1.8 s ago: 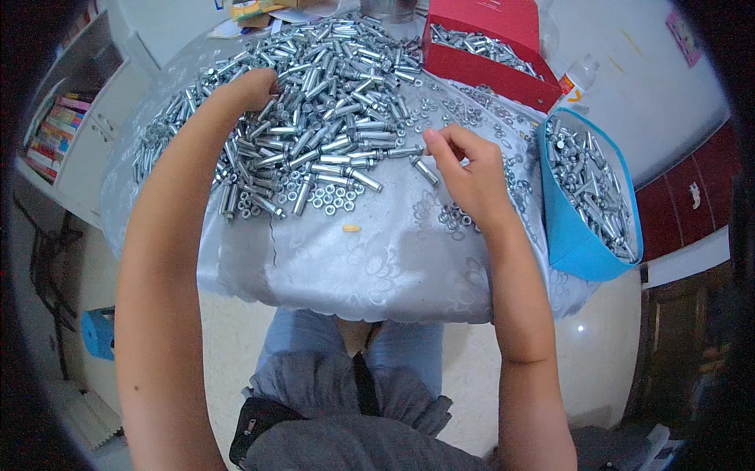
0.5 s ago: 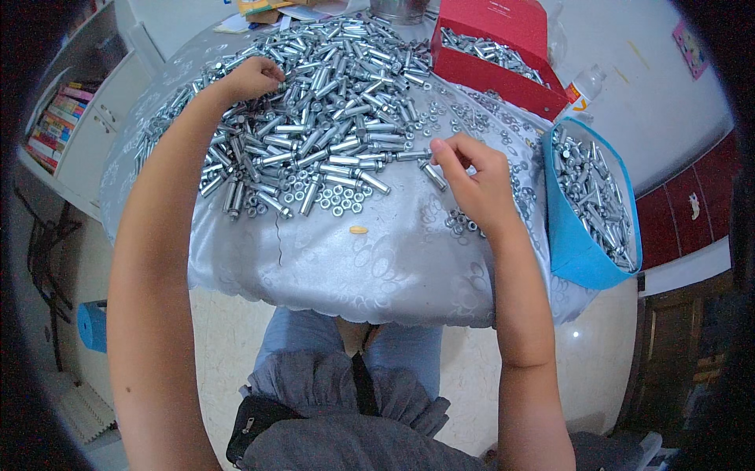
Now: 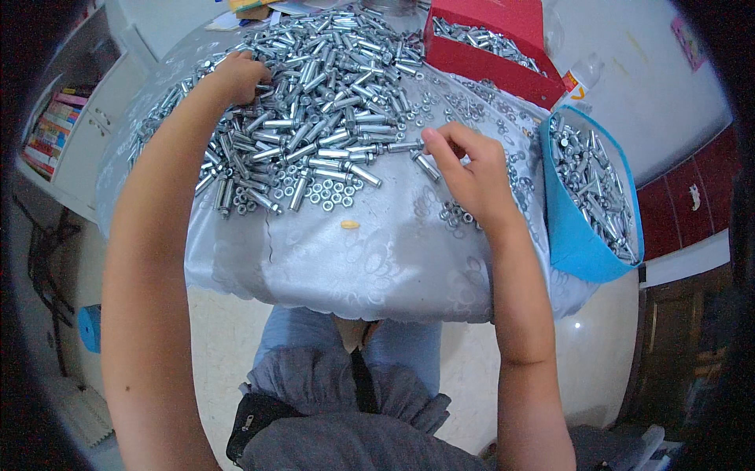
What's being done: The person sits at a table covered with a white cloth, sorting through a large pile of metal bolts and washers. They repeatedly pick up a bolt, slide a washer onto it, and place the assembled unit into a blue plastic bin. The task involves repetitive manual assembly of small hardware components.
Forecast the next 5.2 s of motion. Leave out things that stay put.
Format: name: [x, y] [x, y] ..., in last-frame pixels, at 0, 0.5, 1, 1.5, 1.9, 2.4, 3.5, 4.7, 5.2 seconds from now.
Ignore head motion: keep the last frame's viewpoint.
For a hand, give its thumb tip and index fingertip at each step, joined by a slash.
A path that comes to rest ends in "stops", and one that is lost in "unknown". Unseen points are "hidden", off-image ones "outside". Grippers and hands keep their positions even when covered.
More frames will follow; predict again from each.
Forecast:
silver threaded bolt: hidden hidden hidden [428, 198] [401, 143] [372, 114] [363, 110] [380, 164] hidden
silver metal sleeve: hidden hidden hidden hidden [415, 77] [416, 110] [387, 121] [378, 169] hidden
left hand: [245, 95]/[265, 82] [249, 85]/[259, 83] [334, 56]/[339, 69] [420, 209]/[430, 190] [398, 153]/[404, 129] [358, 101]/[361, 101] [345, 94]/[359, 98] [382, 125]/[389, 143] [377, 118]/[368, 143]
right hand: [429, 138]/[435, 150] [429, 138]/[437, 150] [441, 133]/[448, 145] [427, 97]/[432, 95] [412, 80]/[415, 74] [418, 115]/[418, 104] [392, 134]/[392, 125] [395, 141]/[393, 140] [487, 116]/[489, 115]

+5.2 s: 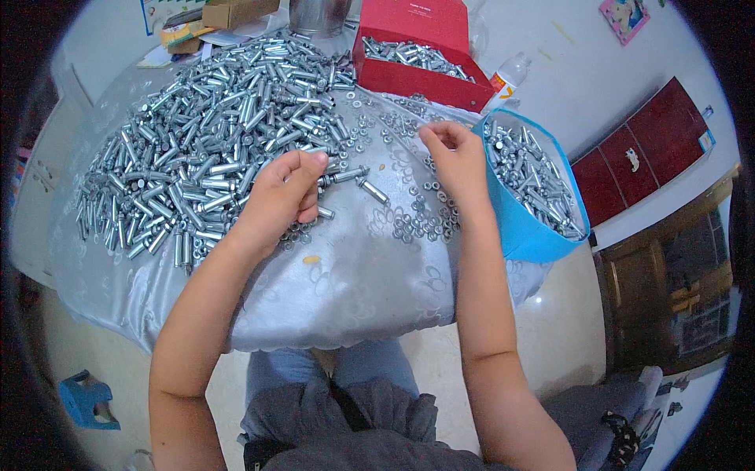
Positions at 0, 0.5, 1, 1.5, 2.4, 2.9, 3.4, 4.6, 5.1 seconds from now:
silver threaded bolt: hidden hidden hidden [344, 180] [334, 192] [326, 191] [340, 178] hidden hidden
small metal washer: hidden [417, 150] [348, 169] [349, 166] hidden hidden hidden hidden hidden
small metal washer: hidden hidden hidden hidden hidden [414, 153] [358, 175] [345, 176] hidden
left hand: [324, 154]/[317, 179] [332, 163]/[314, 188] [335, 160]/[327, 181] [345, 165]/[345, 182] [342, 172]/[344, 191] [334, 170]/[336, 190] [334, 171]/[339, 190] [345, 173]/[345, 196] [346, 179]/[344, 207]
right hand: [424, 133]/[424, 132] [419, 151]/[421, 147] [357, 168]/[353, 168] [359, 166]/[355, 162] [427, 134]/[426, 130] [420, 158]/[420, 154] [366, 176]/[362, 181] [352, 184]/[348, 176] [422, 146]/[425, 133]

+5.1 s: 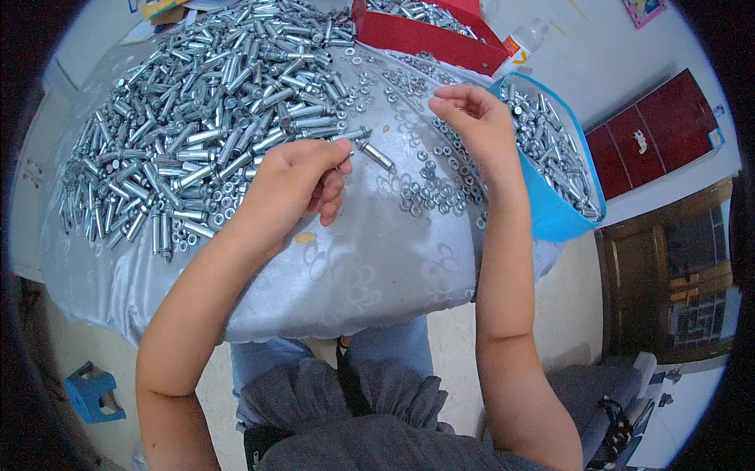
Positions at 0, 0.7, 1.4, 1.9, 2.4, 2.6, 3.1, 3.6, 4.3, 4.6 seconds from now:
silver threaded bolt: hidden hidden [347, 166] [345, 205] [321, 181] [313, 162] [323, 167] stops
silver metal sleeve: hidden hidden hidden hidden [315, 180] [306, 161] [316, 166] stops
small metal washer: hidden hidden hidden hidden [326, 182] [318, 162] [326, 167] stops
small metal washer: hidden hidden hidden hidden [329, 184] [320, 162] [328, 167] stops
silver hex nut: hidden [435, 122] [355, 168] [358, 205] [336, 185] [332, 163] [344, 164] [339, 169] stops
left hand: [346, 142]/[343, 175] [341, 143]/[338, 169] [346, 152]/[338, 179] [357, 173]/[356, 208] [318, 117]/[325, 159] [300, 109]/[313, 147] [316, 111]/[318, 158] stops
right hand: [434, 106]/[437, 92] [442, 124]/[447, 119] [362, 175]/[358, 160] [368, 218]/[357, 187] [346, 194]/[339, 159] [341, 184]/[335, 153] [341, 192]/[350, 165] [353, 188]/[354, 159] [346, 179]/[348, 153] [345, 185]/[351, 158]

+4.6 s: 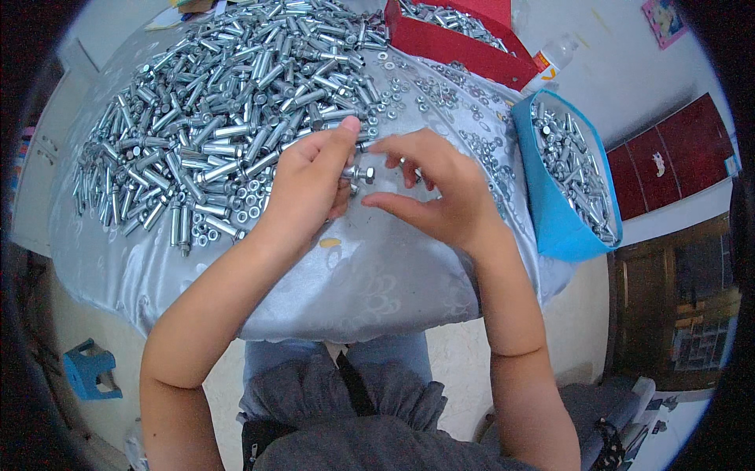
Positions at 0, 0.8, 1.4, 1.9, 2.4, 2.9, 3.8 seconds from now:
silver threaded bolt: [352, 173] [354, 179] [363, 175] [366, 171] [344, 182] [408, 323] hidden
silver metal sleeve: [346, 172] [350, 178] [357, 174] [364, 171] [340, 183] [406, 326] hidden
left hand: [350, 119]/[349, 162] [356, 119]/[355, 166] [371, 132]/[369, 167] [371, 142]/[362, 157] [379, 168]/[367, 168] [403, 301]/[396, 299] [210, 64]/[248, 80]
right hand: [376, 195]/[384, 168] [378, 198]/[381, 173] [365, 185]/[374, 174] [381, 166]/[376, 189] [389, 152]/[391, 197] [451, 108]/[450, 143] [392, 98]/[391, 95]

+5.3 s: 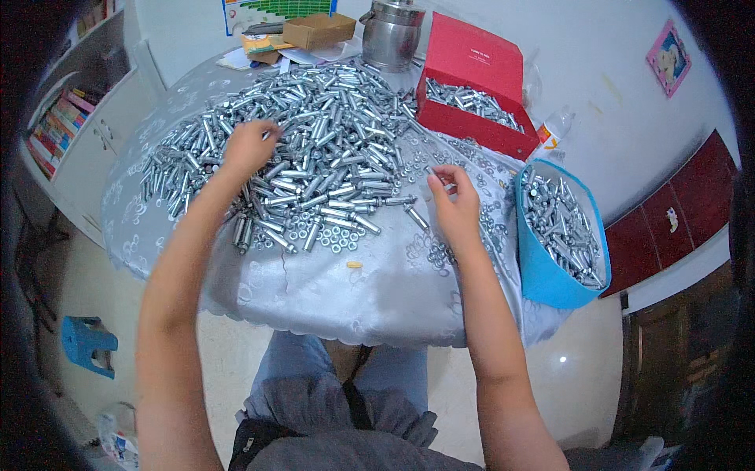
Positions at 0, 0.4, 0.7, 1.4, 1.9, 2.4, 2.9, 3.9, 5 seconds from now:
silver threaded bolt: hidden hidden hidden [395, 171] [379, 189] [380, 196] [382, 204] hidden [397, 201]
silver metal sleeve: [434, 174] [431, 175] [431, 177] [413, 181] [420, 188] [414, 194] [386, 202] hidden hidden
small metal washer: hidden hidden hidden hidden hidden hidden hidden [462, 186] [400, 202]
left hand: [274, 135]/[279, 132] [268, 137]/[266, 136] [272, 130]/[269, 131] [393, 178]/[396, 178] [392, 194]/[390, 189] [394, 189]/[389, 193] [404, 196]/[405, 195] [402, 203]/[399, 211] [397, 190]/[388, 209]
right hand: [432, 181]/[436, 173] [432, 184]/[435, 176] [430, 183]/[433, 176] [417, 193]/[417, 179] [414, 195]/[416, 181] [409, 200]/[409, 185] [396, 210]/[393, 188] [468, 184]/[473, 182] [404, 205]/[405, 198]

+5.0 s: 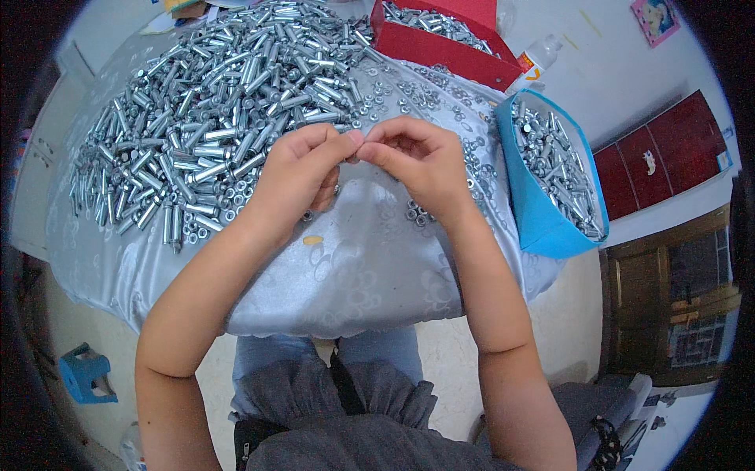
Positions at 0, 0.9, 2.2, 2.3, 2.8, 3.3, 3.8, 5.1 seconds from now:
silver threaded bolt: [355, 148] [350, 166] [341, 128] [344, 133] [364, 158] hidden hidden hidden
silver metal sleeve: hidden [346, 168] [331, 135] [335, 138] hidden hidden hidden hidden
small metal washer: hidden hidden [383, 108] [381, 100] [372, 158] [369, 158] [365, 158] hidden
left hand: [353, 133]/[344, 161] [358, 134]/[358, 169] [340, 119]/[346, 143] [342, 120]/[347, 144] [364, 145]/[364, 175] [371, 145]/[360, 177] [362, 140]/[353, 166] [325, 102]/[329, 125]
right hand: [365, 152]/[366, 143] [368, 158]/[364, 150] [382, 106]/[394, 104] [378, 106]/[386, 106] [380, 148]/[369, 158] [378, 147]/[366, 149] [370, 162]/[367, 153] [322, 226]/[317, 209]

